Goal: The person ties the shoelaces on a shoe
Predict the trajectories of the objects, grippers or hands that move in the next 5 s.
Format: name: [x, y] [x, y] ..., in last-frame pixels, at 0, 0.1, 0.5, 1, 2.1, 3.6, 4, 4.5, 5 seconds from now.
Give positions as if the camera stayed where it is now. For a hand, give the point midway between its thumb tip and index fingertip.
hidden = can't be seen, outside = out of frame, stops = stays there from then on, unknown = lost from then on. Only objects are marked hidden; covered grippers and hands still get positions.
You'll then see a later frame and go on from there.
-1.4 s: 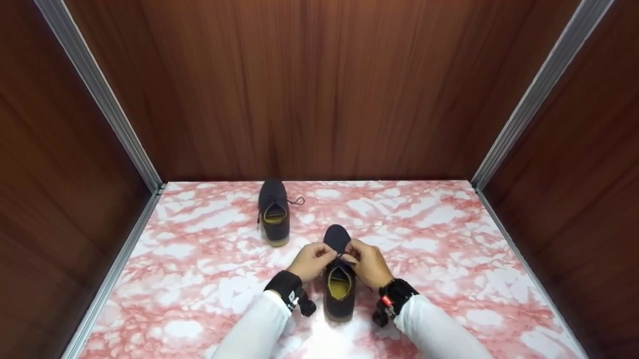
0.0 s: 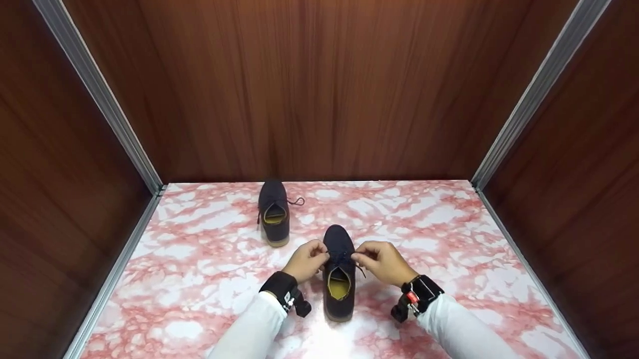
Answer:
left hand: [332, 253] [331, 252] [321, 252] [310, 254] [321, 251] [330, 255] [328, 251] [332, 259] [329, 258]
right hand: [357, 256] [361, 252] [369, 251] [379, 257] [360, 272] [375, 252] [370, 239] stops

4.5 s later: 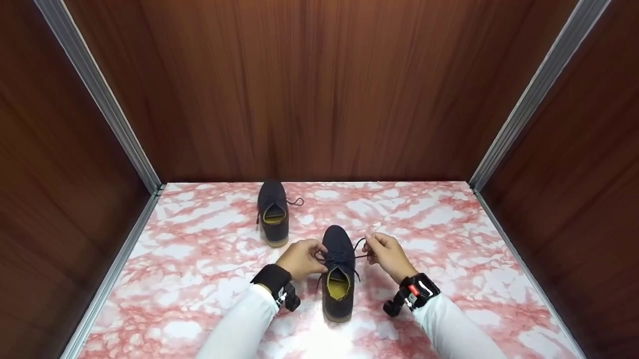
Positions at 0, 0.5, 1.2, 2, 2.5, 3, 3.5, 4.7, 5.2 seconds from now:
dark navy lace-up shoe with yellow lining: [337, 272] [337, 272] [338, 273] [339, 273] [339, 273] [339, 272] [338, 273] [339, 271] [330, 254]
left hand: [332, 259] [328, 259] [326, 247] [341, 237] [339, 247] [335, 248] [330, 248] [337, 289] [329, 270]
right hand: [370, 239] [370, 240] [371, 241] [367, 231] [370, 234] [371, 236] [371, 241] [351, 288] [346, 268]

